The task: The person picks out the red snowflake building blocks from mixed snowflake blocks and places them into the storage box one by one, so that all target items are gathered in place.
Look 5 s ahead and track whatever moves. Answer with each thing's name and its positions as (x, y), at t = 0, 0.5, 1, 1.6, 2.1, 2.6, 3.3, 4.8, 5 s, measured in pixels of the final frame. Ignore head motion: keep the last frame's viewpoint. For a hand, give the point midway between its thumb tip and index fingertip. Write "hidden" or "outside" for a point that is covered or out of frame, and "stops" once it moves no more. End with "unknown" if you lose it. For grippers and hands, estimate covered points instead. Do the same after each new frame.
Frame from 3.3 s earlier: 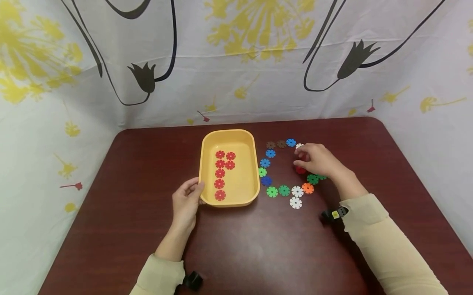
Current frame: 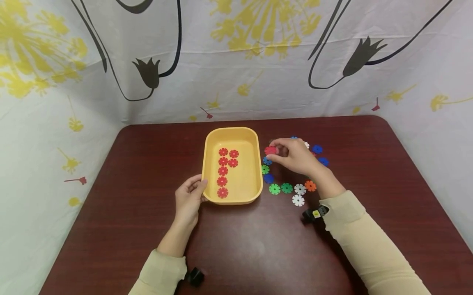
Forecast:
red snowflake block: (271, 151) (259, 152) (247, 153) (231, 160) (233, 169) stops
right hand: (272, 153) (260, 154) (247, 156) (231, 163) (236, 174) (231, 165) (249, 147) (285, 150) (290, 151)

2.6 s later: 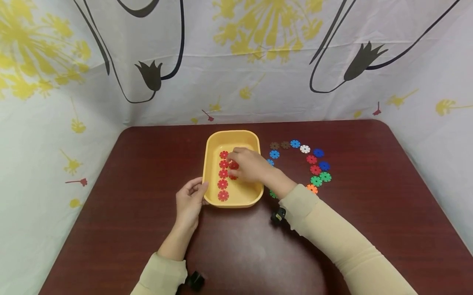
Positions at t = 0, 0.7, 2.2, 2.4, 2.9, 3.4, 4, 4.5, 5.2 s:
red snowflake block: (312, 160) (312, 160) hidden hidden hidden (310, 158) (301, 162) (300, 164) (296, 163)
right hand: (232, 168) (250, 149) (286, 153) (291, 154) (302, 157) (313, 162) (304, 165) (305, 166) (297, 166)

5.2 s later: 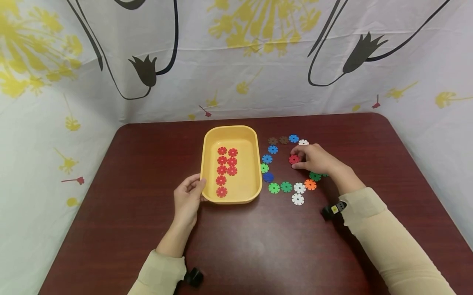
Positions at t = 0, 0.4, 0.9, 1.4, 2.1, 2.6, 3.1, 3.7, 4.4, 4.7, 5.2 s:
red snowflake block: (294, 159) (291, 157) (283, 149) (265, 150) (251, 155) (242, 159) (231, 164) (231, 172) (232, 181) stops
right hand: (296, 161) (293, 159) (284, 152) (266, 153) (252, 158) (242, 161) (234, 168) (235, 178) (233, 172) (243, 157) (274, 151)

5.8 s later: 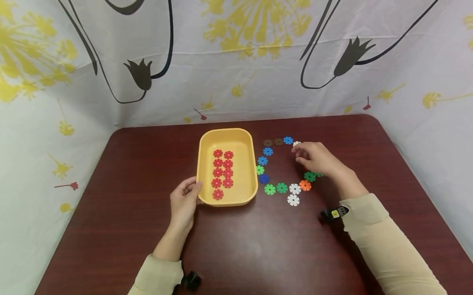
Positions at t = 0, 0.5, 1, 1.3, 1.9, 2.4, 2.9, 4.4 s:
red snowflake block: hidden (305, 166) (294, 166) (294, 165) (293, 163) (285, 155) (268, 156) (231, 181)
right hand: (299, 156) (307, 162) (298, 166) (298, 168) (295, 165) (287, 158) (270, 159) (236, 187)

